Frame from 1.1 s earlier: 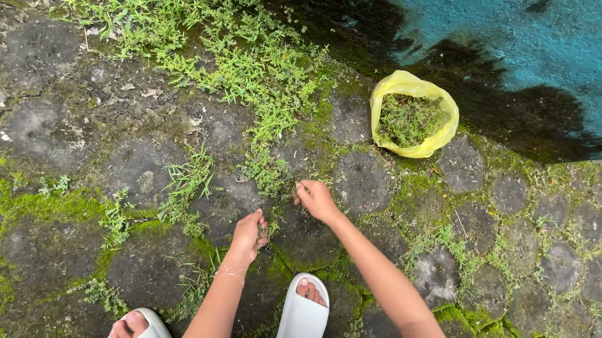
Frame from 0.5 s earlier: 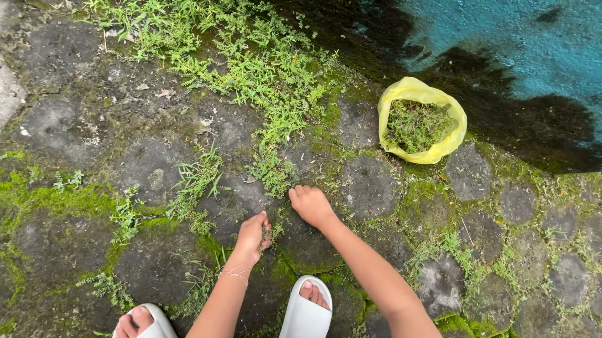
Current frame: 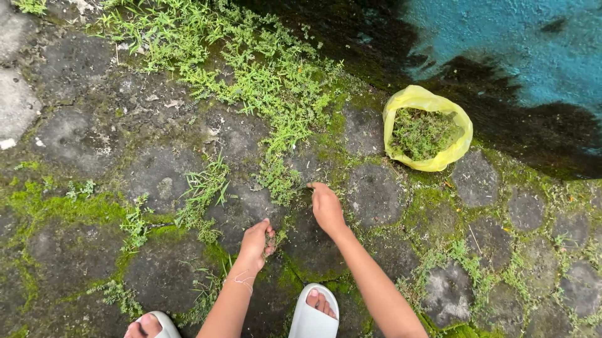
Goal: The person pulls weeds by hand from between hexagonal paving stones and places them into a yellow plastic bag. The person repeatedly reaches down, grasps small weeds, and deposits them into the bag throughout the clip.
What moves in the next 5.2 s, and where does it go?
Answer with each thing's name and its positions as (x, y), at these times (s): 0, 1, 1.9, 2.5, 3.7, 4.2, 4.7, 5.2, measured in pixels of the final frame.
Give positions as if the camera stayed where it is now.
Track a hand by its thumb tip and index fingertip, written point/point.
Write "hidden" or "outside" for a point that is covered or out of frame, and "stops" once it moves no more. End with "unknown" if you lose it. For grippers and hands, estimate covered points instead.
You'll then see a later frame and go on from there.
small bunch of weeds: (272, 240) (265, 241) (263, 240) (262, 236) (260, 237) (260, 235) stops
left hand: (265, 220)/(269, 231) (255, 221)/(259, 233) (253, 220)/(256, 230) (253, 216)/(254, 228) (252, 217)/(253, 229) (252, 216)/(253, 228) (252, 214)/(254, 225) (248, 213)/(250, 225)
right hand: (315, 192)/(308, 190) (284, 184)/(290, 188) (272, 187)/(280, 183) (304, 158)/(302, 170) (258, 192)/(288, 176) (269, 167)/(276, 173) (301, 146)/(294, 153) (274, 167)/(277, 171)

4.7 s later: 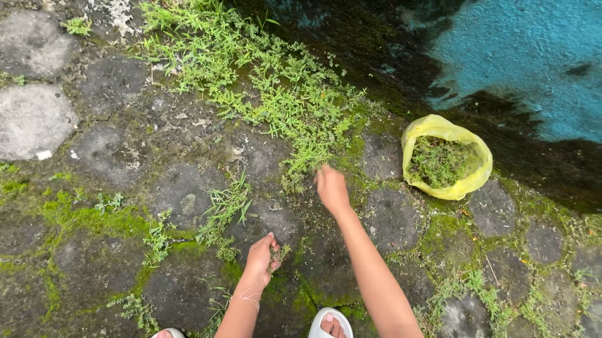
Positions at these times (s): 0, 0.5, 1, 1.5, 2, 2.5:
right hand: (322, 170)/(315, 176) (294, 188)/(297, 193) (318, 177)/(310, 178) (291, 203)/(296, 201) (304, 186)/(303, 193) (313, 180)/(306, 194)

